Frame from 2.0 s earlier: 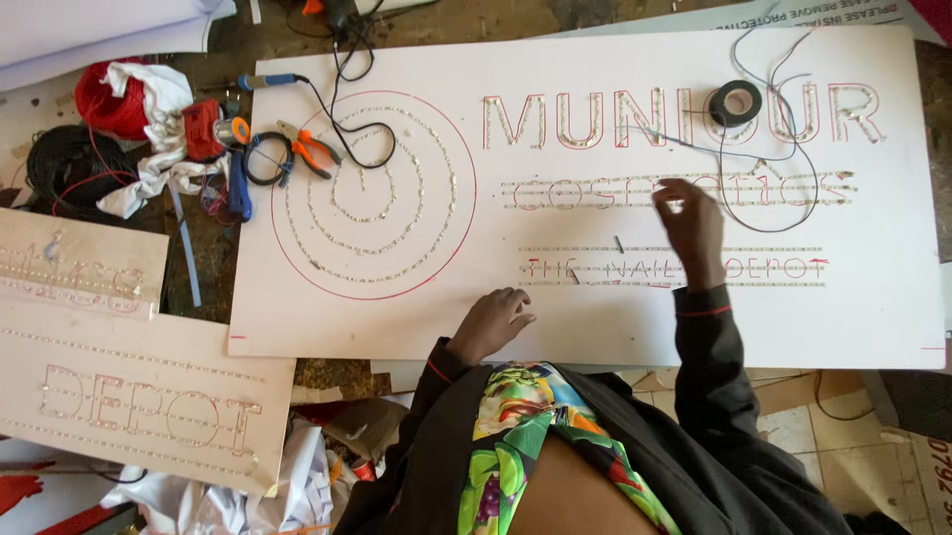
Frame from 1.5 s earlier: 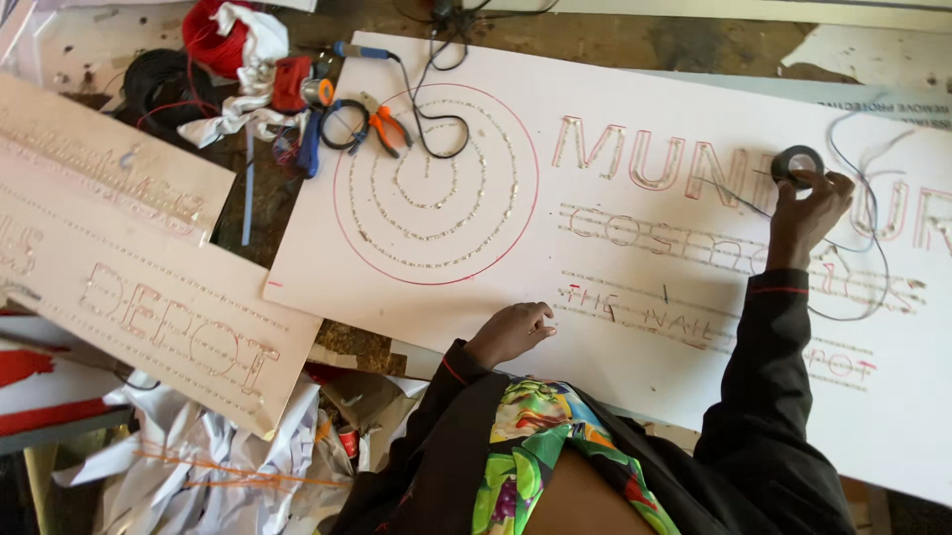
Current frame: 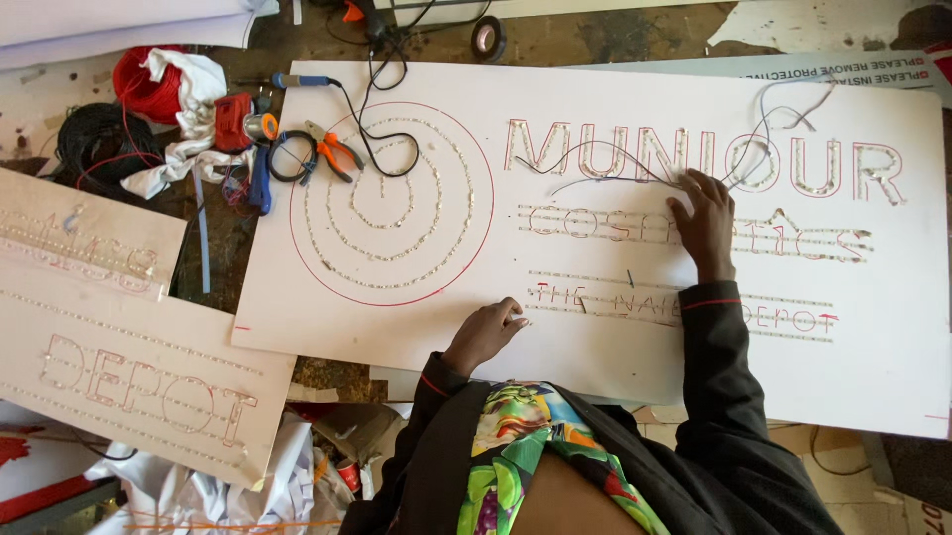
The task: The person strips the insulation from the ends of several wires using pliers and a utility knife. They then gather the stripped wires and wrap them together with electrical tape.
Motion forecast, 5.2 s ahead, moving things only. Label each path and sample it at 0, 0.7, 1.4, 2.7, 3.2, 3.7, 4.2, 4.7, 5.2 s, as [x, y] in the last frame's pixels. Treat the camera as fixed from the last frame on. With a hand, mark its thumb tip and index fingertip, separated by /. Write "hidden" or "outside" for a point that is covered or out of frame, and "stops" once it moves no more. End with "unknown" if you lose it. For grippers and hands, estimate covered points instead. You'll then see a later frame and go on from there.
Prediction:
long blue and black wire pair: [677, 181] [509, 278] [460, 309] [422, 296] [400, 294] [407, 290] [407, 292] [413, 291] [425, 279]
left hand: [524, 327]/[521, 319] [493, 282]/[510, 282] [384, 267]/[401, 267] [544, 325]/[540, 305] [526, 306]/[523, 308] [536, 316]/[535, 319] [528, 310]/[531, 313] [526, 307]/[534, 302] [527, 312]/[528, 314]
right hand: [663, 196]/[675, 171] [492, 323]/[495, 306] [556, 329]/[556, 325] [541, 318]/[540, 312] [557, 308]/[550, 303] [537, 314]/[538, 309] [559, 296]/[563, 292] [568, 294]/[569, 293] [538, 312]/[539, 310]

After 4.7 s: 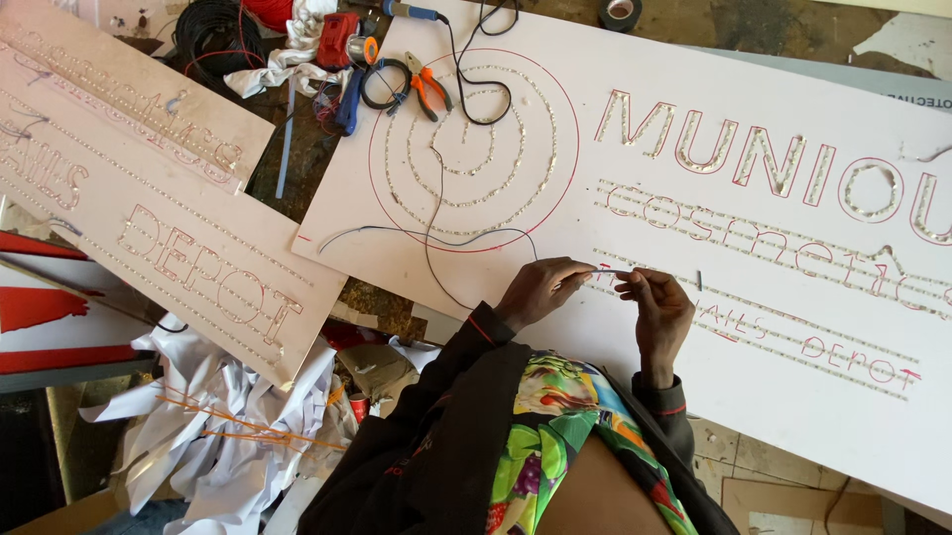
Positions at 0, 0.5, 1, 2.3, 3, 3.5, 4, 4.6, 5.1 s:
long blue and black wire pair: [483, 235] [494, 227] [493, 226] [498, 299] [470, 294] [478, 294] [494, 302] [540, 330] [490, 270]
orange-handled pliers: [424, 83] [424, 83] [424, 83] [424, 83] [424, 83] [422, 83] [623, 243] [671, 284] [696, 302]
left hand: [588, 280]/[597, 278] [586, 286]/[586, 289] [582, 287]/[581, 289] [597, 293]/[598, 252] [560, 250]/[556, 252] [475, 236]/[489, 241] [512, 233]/[523, 237] [618, 283]/[616, 291] [550, 276]/[548, 281]
right hand: [634, 278]/[634, 278] [597, 290]/[597, 289] [591, 289]/[589, 311] [612, 273]/[610, 292] [564, 234]/[570, 256] [395, 107]/[416, 80] [593, 263]/[592, 248] [641, 279]/[637, 287] [678, 284]/[674, 290]

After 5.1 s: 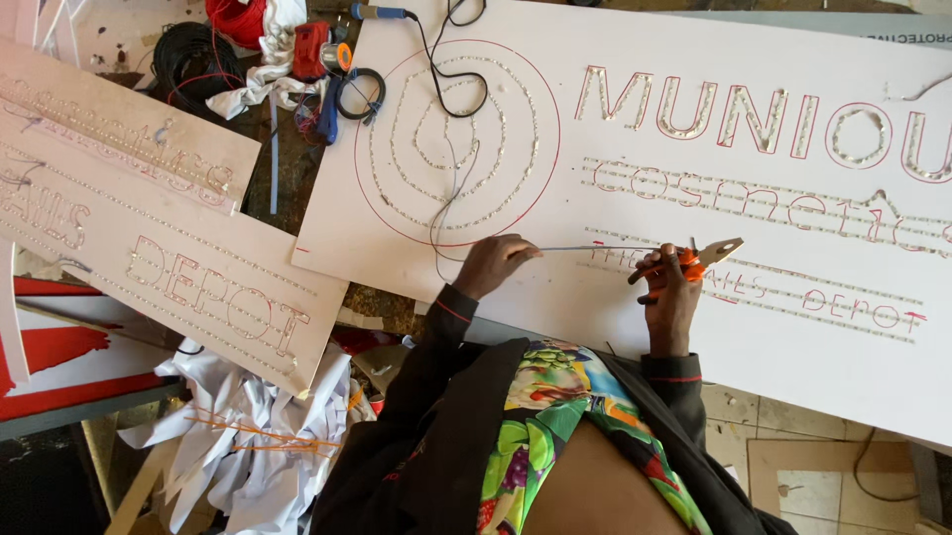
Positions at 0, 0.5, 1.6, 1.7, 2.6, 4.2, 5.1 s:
long blue and black wire pair: [483, 256] [521, 123] [524, 174] [524, 173] [529, 172] [559, 170] [555, 162]
orange-handled pliers: [692, 265] [698, 133] [700, 104] [702, 102] [617, 117] [577, 111] [583, 141]
left hand: [542, 254]/[541, 260] [549, 137]/[551, 113] [584, 88]/[585, 89] [577, 85]/[578, 88] [599, 84]/[598, 85] [564, 68]/[568, 73] [584, 83]/[587, 91]
right hand: [668, 248]/[665, 254] [671, 117]/[668, 123] [672, 71]/[675, 75] [672, 77]/[679, 73] [589, 123]/[582, 123] [585, 112]/[571, 112] unknown

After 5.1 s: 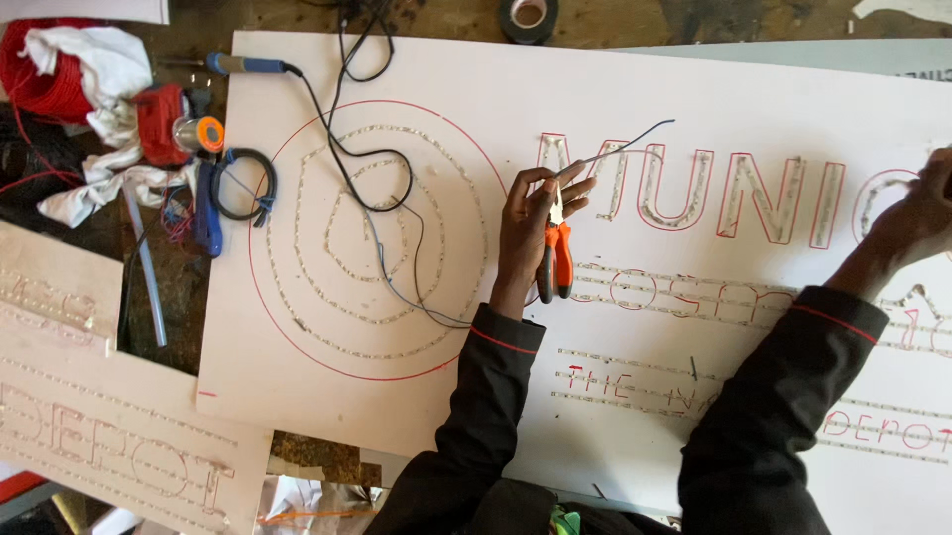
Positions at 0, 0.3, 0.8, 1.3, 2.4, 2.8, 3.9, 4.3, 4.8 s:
long blue and black wire pair: [524, 297] [526, 300] [514, 289] [514, 295] [496, 288] [469, 292] [458, 281] stops
orange-handled pliers: [556, 233] [544, 234] [511, 209] [600, 179] [545, 191] [551, 186] [548, 202] [546, 201] [558, 185]
left hand: [554, 187]/[559, 191] [535, 176]/[537, 170] [457, 168]/[463, 165] [486, 175]/[494, 171] [528, 185]/[528, 185] [527, 180]/[529, 178] [511, 181]/[528, 180] [495, 186]/[521, 182] [528, 188]/[516, 176]

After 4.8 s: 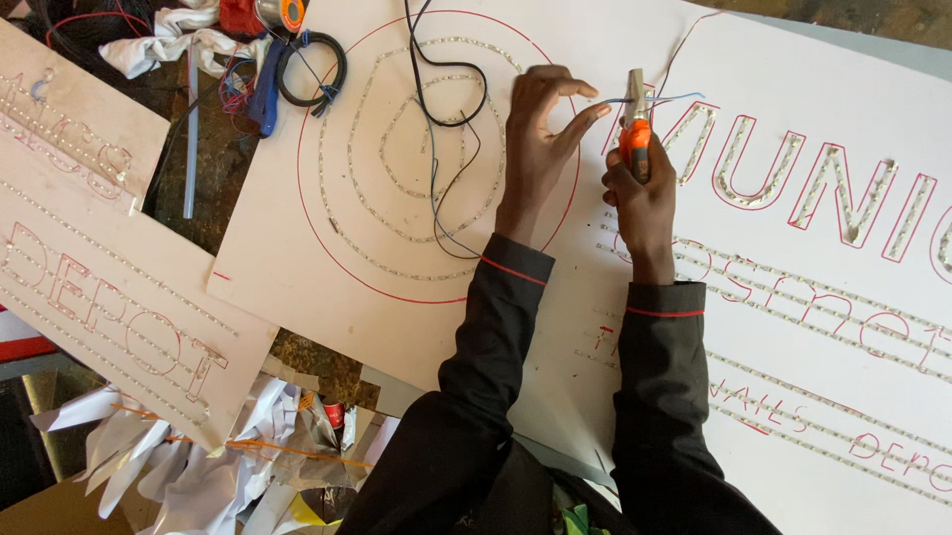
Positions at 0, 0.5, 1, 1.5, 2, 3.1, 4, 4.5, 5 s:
long blue and black wire pair: [506, 208] [530, 203] [521, 180] stops
orange-handled pliers: [635, 132] [631, 127] [621, 132] [621, 137] [626, 130] [615, 136] stops
left hand: [611, 118]/[601, 104] [625, 103]/[624, 96] [604, 103]/[614, 96] [599, 112]/[617, 101] [607, 104]/[614, 105] [605, 99]/[604, 92] [608, 116]/[606, 115] [604, 112]/[602, 110] [602, 107]/[602, 113]
right hand: [613, 164]/[619, 162] [616, 166]/[623, 122] [604, 160]/[598, 145] [602, 162]/[602, 159] [624, 157]/[606, 160] [601, 166]/[599, 162] [607, 166]/[606, 168] [605, 163]/[599, 161] [612, 160]/[600, 146]

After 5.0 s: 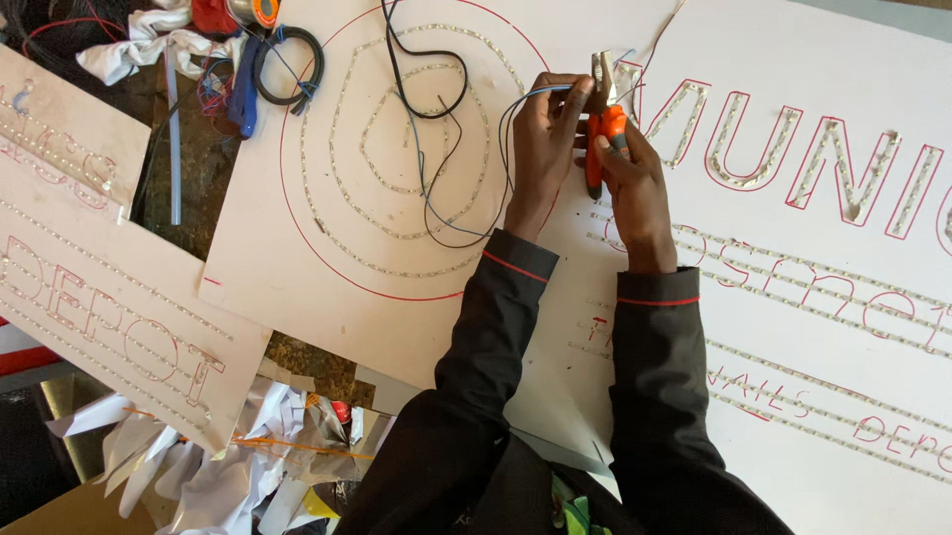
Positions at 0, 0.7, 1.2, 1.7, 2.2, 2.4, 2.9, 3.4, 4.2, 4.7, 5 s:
long blue and black wire pair: [507, 175] [510, 174] [502, 173] [498, 178] [505, 175] [514, 174] [503, 172] [494, 173] [487, 165] stops
orange-handled pliers: [605, 119] [608, 126] [599, 129] [601, 130] [608, 130] [612, 129] [598, 131] [588, 138] stops
left hand: [587, 90]/[589, 95] [589, 99]/[588, 109] [590, 102]/[594, 99] [591, 99]/[592, 93] [592, 96]/[600, 94] [552, 81]/[596, 74] [501, 85]/[534, 83] [487, 89]/[522, 90] [488, 90]/[529, 96] stops
right hand: [601, 145]/[589, 131] [594, 145]/[588, 141] [589, 155]/[582, 162] [592, 154]/[582, 146] [589, 149]/[584, 150] [595, 145]/[589, 141] [586, 155]/[591, 156] [575, 155]/[580, 166] [574, 151]/[584, 166] [580, 155]/[583, 170] [581, 155]/[588, 170]

